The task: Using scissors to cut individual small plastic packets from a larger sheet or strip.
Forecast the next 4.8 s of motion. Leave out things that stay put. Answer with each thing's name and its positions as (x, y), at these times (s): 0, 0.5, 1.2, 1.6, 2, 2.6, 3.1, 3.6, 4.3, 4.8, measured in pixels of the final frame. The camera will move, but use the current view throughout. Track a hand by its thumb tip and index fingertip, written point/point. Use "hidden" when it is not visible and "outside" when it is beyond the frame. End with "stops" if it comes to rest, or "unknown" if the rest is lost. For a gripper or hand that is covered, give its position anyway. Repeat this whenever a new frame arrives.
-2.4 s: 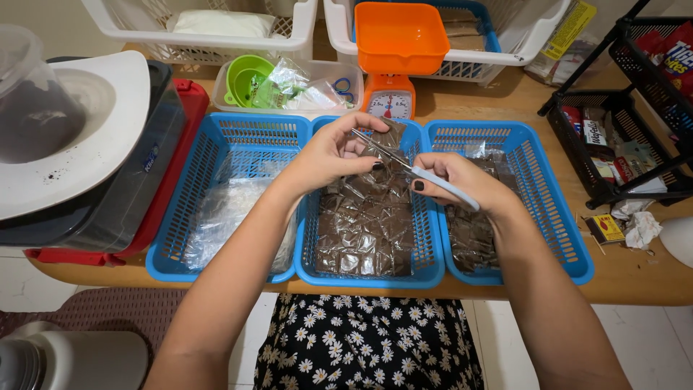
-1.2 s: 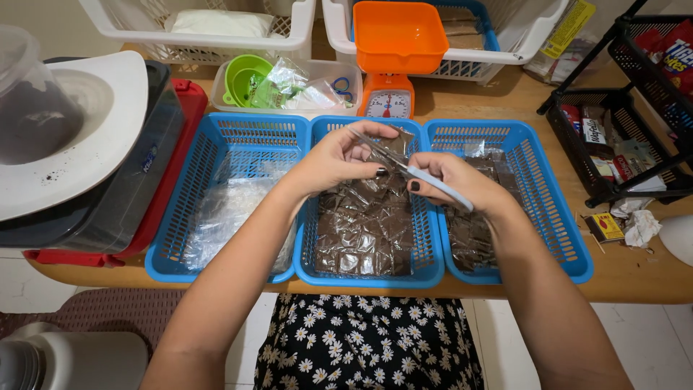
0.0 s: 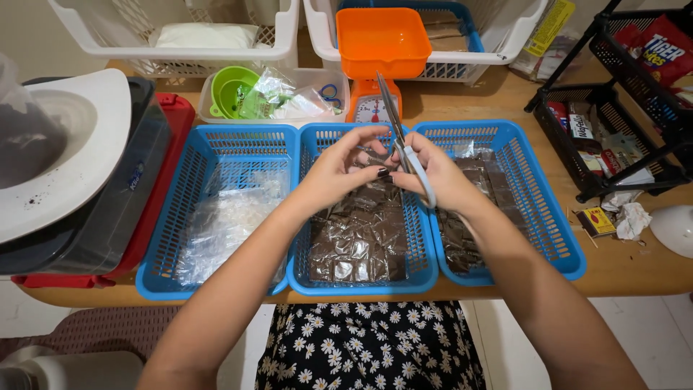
scissors with pale grey handles: (404, 147) (429, 125) (428, 126) (418, 141) (403, 170) stops
strip of small brown plastic packets: (378, 160) (390, 151) (383, 154) (349, 120) (348, 119) (358, 130) (359, 131) (364, 138) (364, 139) (360, 133)
left hand: (381, 172)/(385, 126) (378, 167)/(383, 136) (373, 165)/(384, 151) (344, 137)/(348, 118) (340, 134)/(344, 112) (349, 144)/(356, 122) (349, 144)/(355, 122) (354, 151)/(362, 129) (354, 151)/(362, 129) (349, 146)/(356, 124)
right hand: (388, 177)/(394, 157) (404, 153)/(416, 138) (401, 154)/(414, 141) (411, 153)/(413, 153) (399, 183)/(404, 188) (396, 184)/(406, 188) stops

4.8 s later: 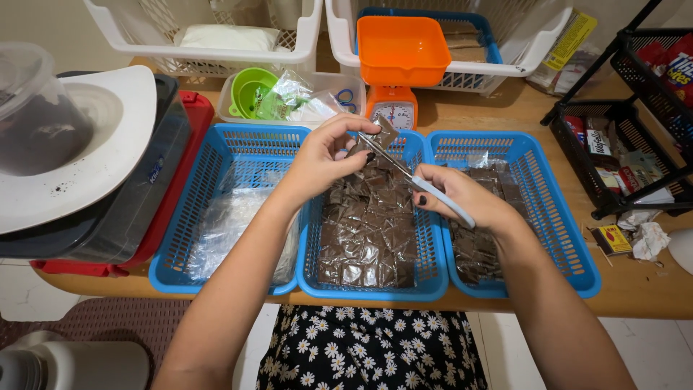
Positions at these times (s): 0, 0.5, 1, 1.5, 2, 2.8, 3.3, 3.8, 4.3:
strip of small brown plastic packets: (377, 139) (375, 138) (379, 142) (381, 144) (382, 145) (379, 149) (380, 153) stops
left hand: (365, 152)/(374, 130) (364, 150)/(373, 128) (368, 155)/(377, 132) (370, 157)/(379, 133) (371, 159)/(379, 134) (372, 161)/(378, 138) (375, 166)/(379, 139) (377, 172)/(381, 145) (380, 172)/(382, 143)
right hand: (409, 194)/(420, 199) (408, 193)/(422, 198) (407, 198)/(418, 199) (406, 199)/(416, 198) (405, 200)/(416, 198) (406, 205)/(417, 199) (411, 209)/(418, 202) stops

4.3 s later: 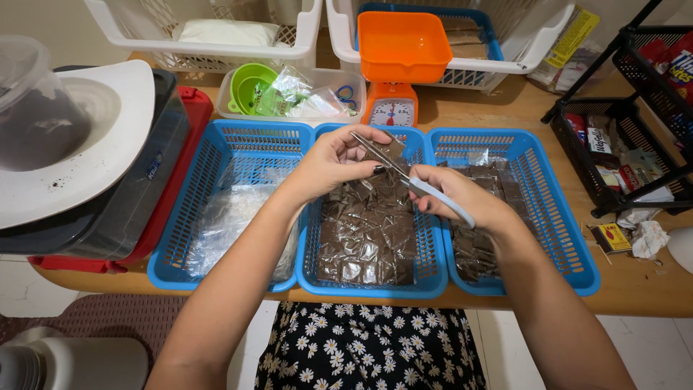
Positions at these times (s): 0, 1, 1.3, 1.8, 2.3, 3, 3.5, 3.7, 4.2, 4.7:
scissors with pale grey handles: (413, 180) (412, 180) (411, 182) (407, 180) (438, 147) (426, 148) (438, 143) (440, 142) (455, 128) (439, 139)
strip of small brown plastic packets: (383, 154) (382, 154) (387, 159) (389, 162) (386, 159) (398, 171) (400, 168) (401, 167) (405, 165) (386, 142)
left hand: (381, 169)/(383, 141) (380, 167)/(384, 139) (386, 172)/(391, 143) (388, 174)/(394, 144) (386, 171)/(392, 131) (392, 177)/(403, 144) (387, 168)/(396, 142) (386, 167)/(397, 144) (389, 175)/(399, 138) (380, 165)/(393, 146)
right hand: (416, 207)/(415, 200) (411, 205)/(415, 200) (407, 207)/(413, 199) (406, 206)/(411, 197) (448, 178)/(423, 168) (403, 178)/(412, 162) (412, 169)/(424, 152) (412, 167)/(424, 151) (420, 154)/(433, 143) (424, 155)/(430, 153)

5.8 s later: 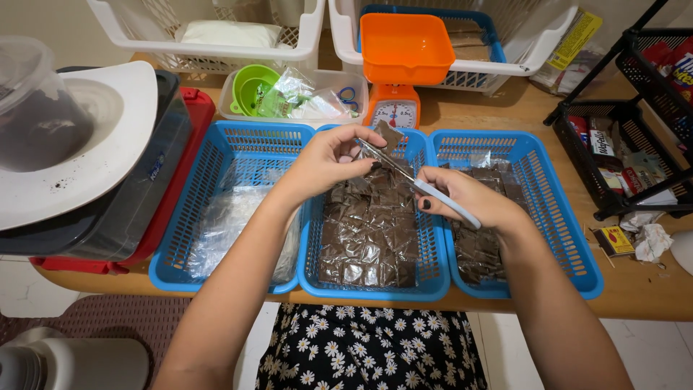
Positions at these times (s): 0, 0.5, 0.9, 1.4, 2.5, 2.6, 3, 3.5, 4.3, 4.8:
strip of small brown plastic packets: (381, 144) (381, 142) (385, 147) (385, 146) (387, 151) (389, 154) (389, 157) (392, 158) (389, 157) (386, 154)
left hand: (372, 162)/(379, 142) (371, 163)/(378, 142) (374, 167)/(382, 145) (376, 167)/(384, 143) (379, 172)/(384, 148) (380, 175)/(385, 149) (380, 178)/(383, 147) (386, 179)/(386, 148) (385, 175)/(387, 145) (382, 172)/(385, 140)

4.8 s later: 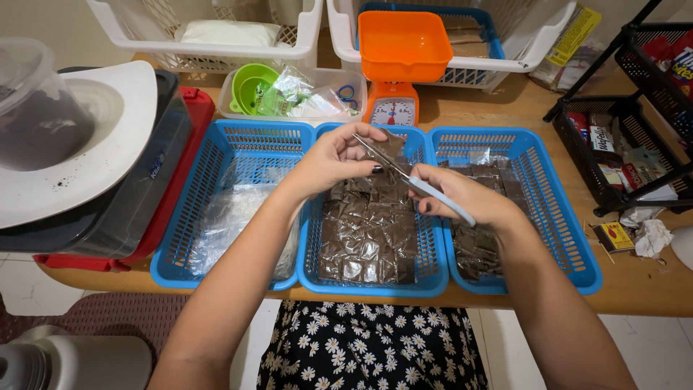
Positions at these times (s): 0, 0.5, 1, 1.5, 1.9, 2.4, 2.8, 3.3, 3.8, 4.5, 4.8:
scissors with pale grey handles: (413, 180) (412, 180) (409, 178) (407, 176) (431, 145) (426, 148) (429, 150) (430, 156) (426, 160) (441, 130) (443, 129)
strip of small brown plastic packets: (384, 152) (383, 153) (386, 155) (388, 155) (389, 156) (392, 157) (391, 162) (392, 166) (399, 169) (403, 163) (404, 166)
left hand: (380, 169)/(383, 137) (382, 167)/(385, 136) (384, 172)/(387, 140) (386, 174)/(389, 139) (385, 174)/(388, 124) (388, 177)/(394, 120) (395, 185)/(398, 116) (392, 172)/(395, 159) (388, 168)/(392, 164) (390, 169)/(403, 137) (391, 178)/(402, 168)
right hand: (412, 205)/(416, 198) (407, 202)/(415, 200) (405, 201)/(412, 197) (404, 199)/(409, 196) (420, 173)/(417, 165) (406, 174)/(416, 158) (407, 172)/(415, 156) (411, 168)/(422, 154) (410, 170)/(421, 157) (416, 160)/(425, 151) (417, 155)/(426, 147)

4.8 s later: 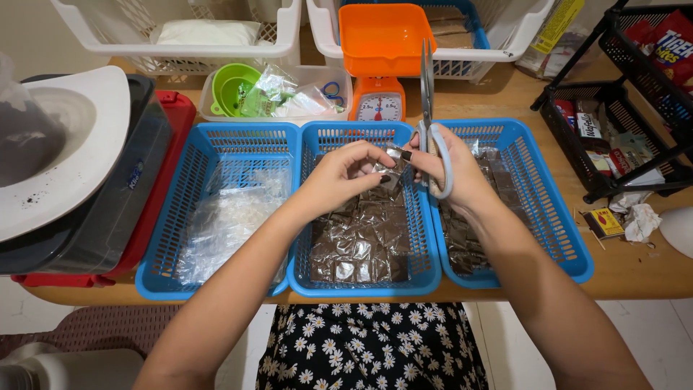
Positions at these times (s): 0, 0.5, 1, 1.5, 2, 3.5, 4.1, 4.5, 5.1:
scissors with pale grey handles: (429, 124) (428, 124) (416, 166) (403, 176) (404, 176) (398, 175) stops
strip of small brown plastic packets: (391, 163) (392, 164) (347, 119) (356, 133) (358, 134) (363, 137) (369, 143) (371, 144) (376, 151)
left hand: (378, 176)/(389, 165) (382, 175)/(390, 161) (337, 143)/(342, 122) (343, 151)/(353, 130) (346, 155)/(357, 130) (357, 156)/(363, 129) (361, 163)/(365, 136) (370, 164)/(370, 134) (374, 172)/(377, 143)
right hand: (404, 151)/(413, 142) (405, 152)/(414, 141) (410, 178)/(414, 171) (396, 192)/(411, 193) (394, 192)/(413, 195) (390, 190)/(408, 192) (391, 196)/(406, 195) (396, 199)/(403, 194) (391, 200)/(399, 193)

